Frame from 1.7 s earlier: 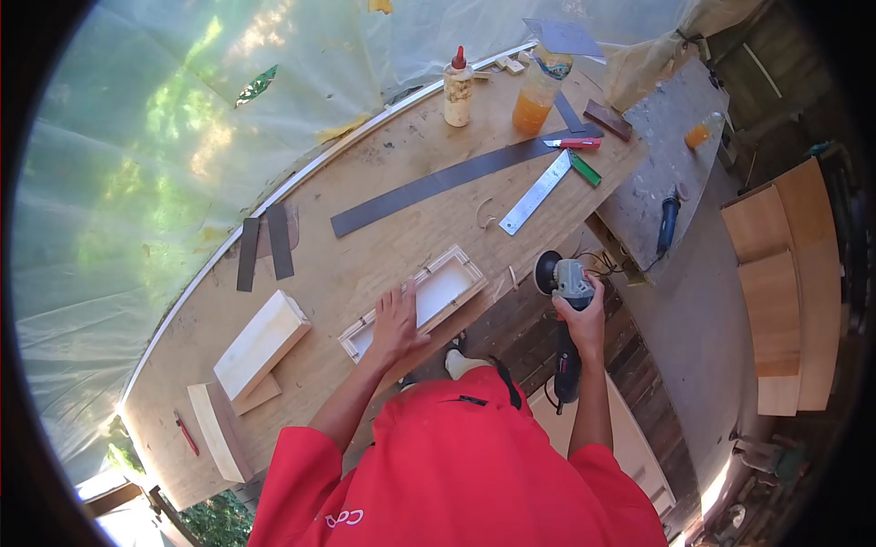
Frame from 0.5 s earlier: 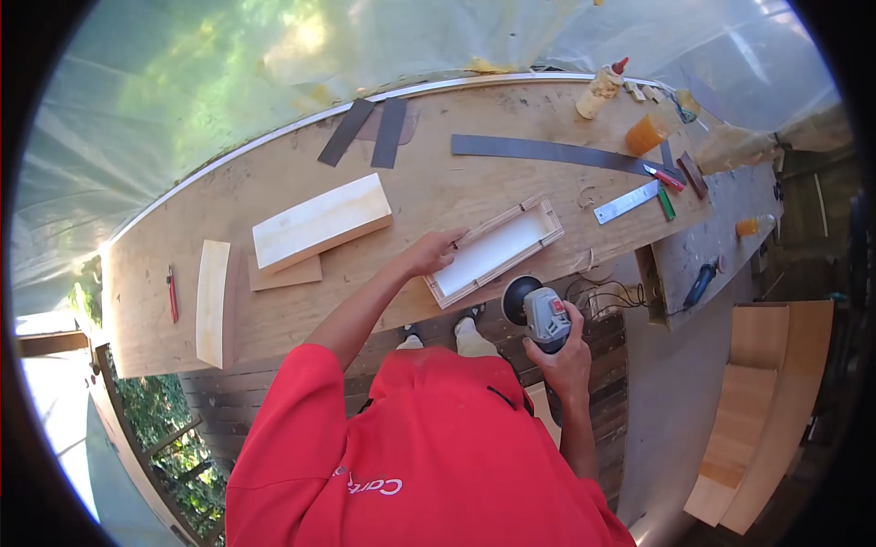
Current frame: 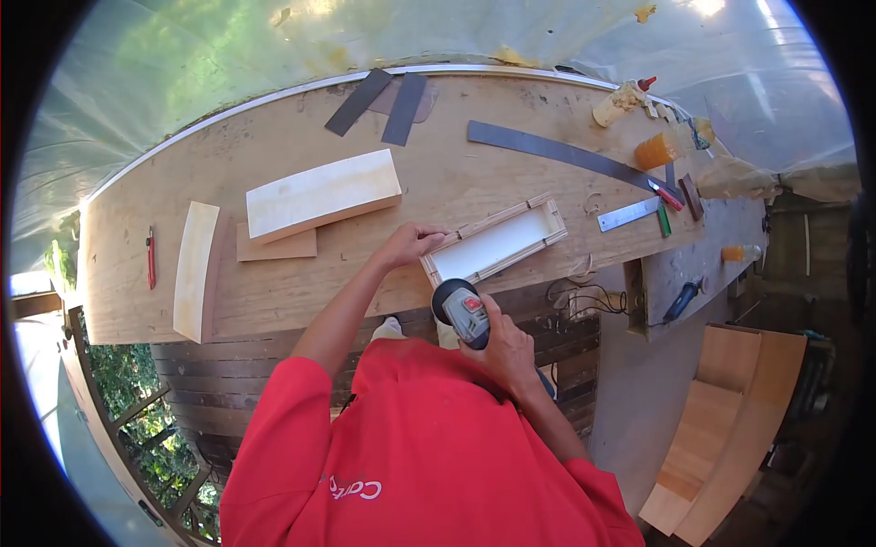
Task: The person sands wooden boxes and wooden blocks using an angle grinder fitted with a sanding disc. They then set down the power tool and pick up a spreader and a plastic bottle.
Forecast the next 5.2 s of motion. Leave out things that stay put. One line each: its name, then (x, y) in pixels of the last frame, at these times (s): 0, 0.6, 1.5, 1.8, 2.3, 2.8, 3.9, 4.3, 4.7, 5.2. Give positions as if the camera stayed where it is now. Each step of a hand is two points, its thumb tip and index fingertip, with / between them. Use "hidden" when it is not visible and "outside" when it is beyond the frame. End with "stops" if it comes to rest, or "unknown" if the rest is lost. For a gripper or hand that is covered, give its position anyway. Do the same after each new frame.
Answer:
blue and grey angle grinder with sanding disc: (469, 321) (572, 262) (558, 267) (602, 242) (501, 305) (606, 241) (592, 251) (499, 300) (483, 305) (576, 251)
left hand: (442, 239)/(448, 235) (441, 239)/(448, 233) (437, 238)/(443, 234) (437, 239)/(443, 233) (438, 239)/(444, 234) (438, 240)/(444, 236) (460, 325)/(469, 289) (407, 305)/(407, 293) (395, 282)/(394, 281) (447, 293)/(436, 289)
right hand: (464, 343)/(487, 295) (561, 280)/(591, 249) (549, 288)/(576, 251) (590, 258)/(617, 231) (498, 331)/(519, 281) (596, 258)/(622, 230) (582, 270)/(607, 237) (492, 324)/(519, 277) (476, 330)/(501, 281) (567, 271)/(593, 238)

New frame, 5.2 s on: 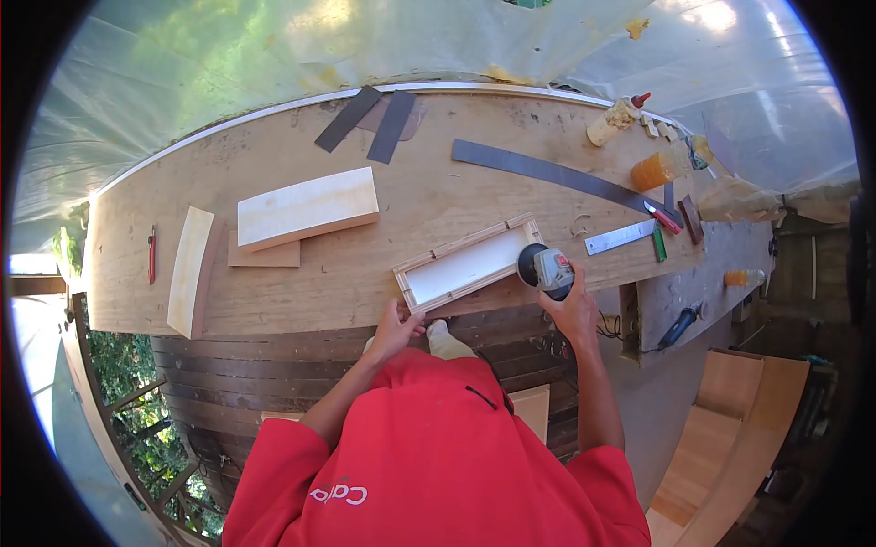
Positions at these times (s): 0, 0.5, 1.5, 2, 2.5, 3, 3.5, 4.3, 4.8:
blue and grey angle grinder with sanding disc: (553, 275) (430, 332) (608, 269) (598, 314) (582, 343) (493, 314) (562, 296) (513, 303) (541, 294)
left hand: (421, 310)/(412, 305) (360, 272)/(367, 275) (460, 303)/(485, 283) (491, 301)/(513, 276) (479, 299)/(504, 275) (419, 333)/(426, 292) (416, 335)/(426, 293) (386, 343)/(389, 300) (387, 340)/(393, 301)
right hand: (541, 295)/(572, 261) (426, 358)/(450, 309) (593, 280)/(622, 256) (585, 311)/(616, 294) (568, 340)/(603, 325) (480, 336)/(514, 292) (547, 312)/(584, 284) (501, 324)/(537, 286) (527, 313)/(563, 281)

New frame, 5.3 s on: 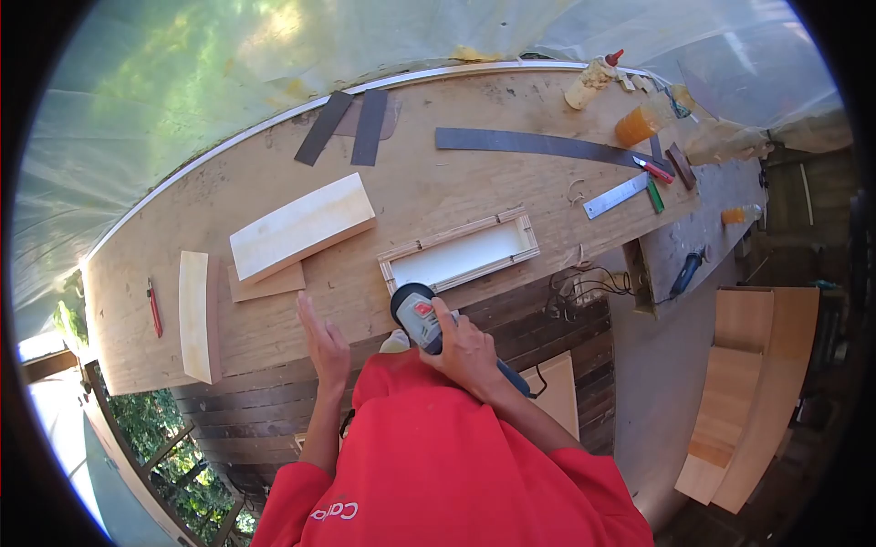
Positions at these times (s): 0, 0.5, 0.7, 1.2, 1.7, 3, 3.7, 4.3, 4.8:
blue and grey angle grinder with sanding disc: (427, 325) (564, 266) (612, 264) (632, 312) (609, 361) (558, 345) (548, 342) (555, 341) (557, 347)
shallow wooden box with white bottom: (458, 253) (467, 253) (469, 252) (499, 248) (557, 250) (548, 251) stops
left hand: (330, 324)/(310, 296) (428, 313)/(430, 280) (491, 292)/(508, 260) (504, 272)/(508, 216) (541, 290)/(583, 267) (531, 291)/(573, 259) stops
right hand: (425, 349)/(441, 296) (555, 286)/(585, 254) (600, 272)/(628, 251) (628, 301)/(643, 295) (624, 342)/(626, 342) (579, 328)/(571, 325) (571, 323)/(566, 319) (578, 324)/(568, 319) (582, 327)/(572, 321)

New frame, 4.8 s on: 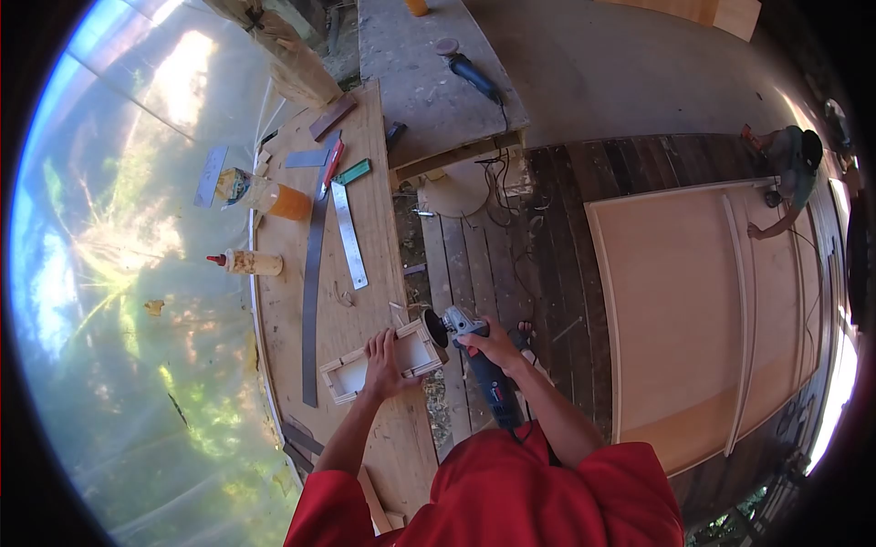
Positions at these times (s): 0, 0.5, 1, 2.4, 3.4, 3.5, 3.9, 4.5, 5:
blue and grey angle grinder with sanding disc: (485, 361) (494, 376) (496, 387) (476, 358) (478, 362) (483, 365) (496, 390) (563, 377) (591, 365)
left hand: (423, 377)/(393, 329) (423, 376)/(392, 328) (422, 375)/(391, 328) (422, 375)/(393, 329) (422, 376)/(392, 329) (422, 375)/(392, 328) (423, 375)/(391, 328) (441, 373)/(446, 365) (418, 380)/(414, 370)
right hand: (461, 338)/(470, 323) (473, 358)/(480, 341) (475, 367)/(483, 347) (453, 333)/(465, 320) (456, 338)/(466, 329) (462, 341)/(472, 329) (473, 367)/(482, 352) (563, 338)/(566, 332) (602, 325)/(594, 327)

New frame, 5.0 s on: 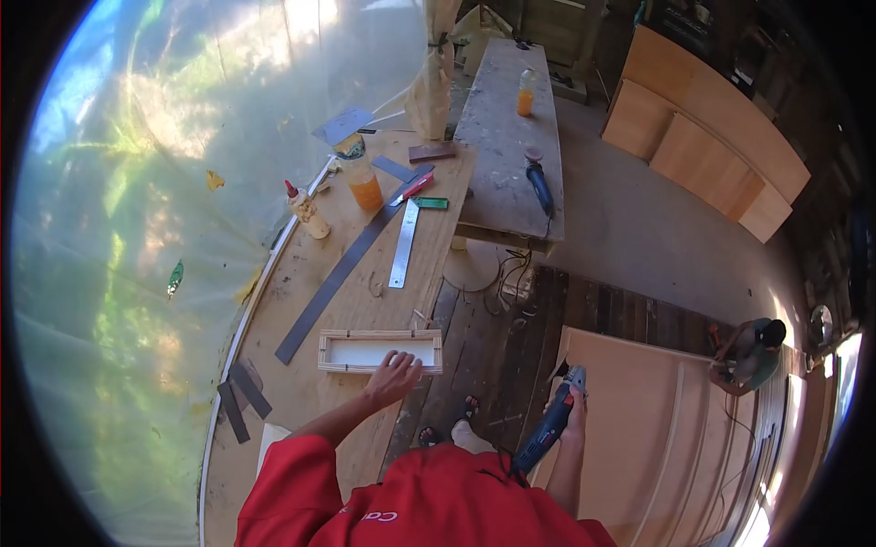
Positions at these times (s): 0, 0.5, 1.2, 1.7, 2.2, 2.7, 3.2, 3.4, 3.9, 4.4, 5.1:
blue and grey angle grinder with sanding disc: (554, 416) (551, 400) (542, 398) (505, 381) (477, 389) (471, 389) (475, 386) (470, 384) (473, 383) (469, 400) (468, 413)
shallow wooden box with white bottom: (381, 351) (375, 363) (384, 371) (387, 345) (392, 342) stops
left hand: (416, 377)/(419, 366) (392, 380)/(380, 377) (392, 361)/(388, 354) (392, 340)/(388, 331) (410, 345)/(409, 322) (408, 343)/(411, 323) unknown
right hand: (575, 385)/(565, 390) (568, 370)/(554, 374) (557, 364)/(547, 370) (509, 350)/(509, 354) (476, 359)/(476, 360) (468, 361)/(472, 359) (473, 359)/(475, 356) (469, 357)/(473, 353) (473, 357)/(473, 355) (470, 370)/(471, 366) (469, 387)/(471, 380)

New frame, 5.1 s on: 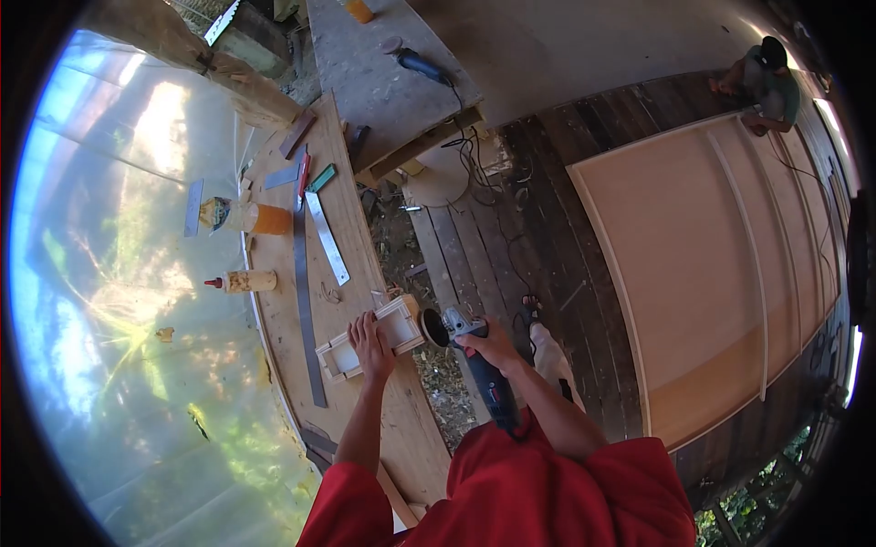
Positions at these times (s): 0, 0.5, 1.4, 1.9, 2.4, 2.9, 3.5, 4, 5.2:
blue and grey angle grinder with sanding disc: (480, 362) (476, 363) (472, 353) (457, 336) (471, 366) (459, 336) (469, 362) (511, 334) (386, 436)
shallow wooden box with white bottom: (371, 339) (370, 338) (370, 338) (369, 342) (369, 339) (368, 339) (367, 340) (367, 342) (370, 394)
right hand: (458, 340)/(468, 322) (454, 342)/(466, 325) (448, 329)/(459, 317) (435, 311)/(447, 300) (448, 342)/(462, 326) (434, 310)/(446, 296) (448, 341)/(460, 323) (498, 304)/(510, 296) (405, 450)/(368, 418)

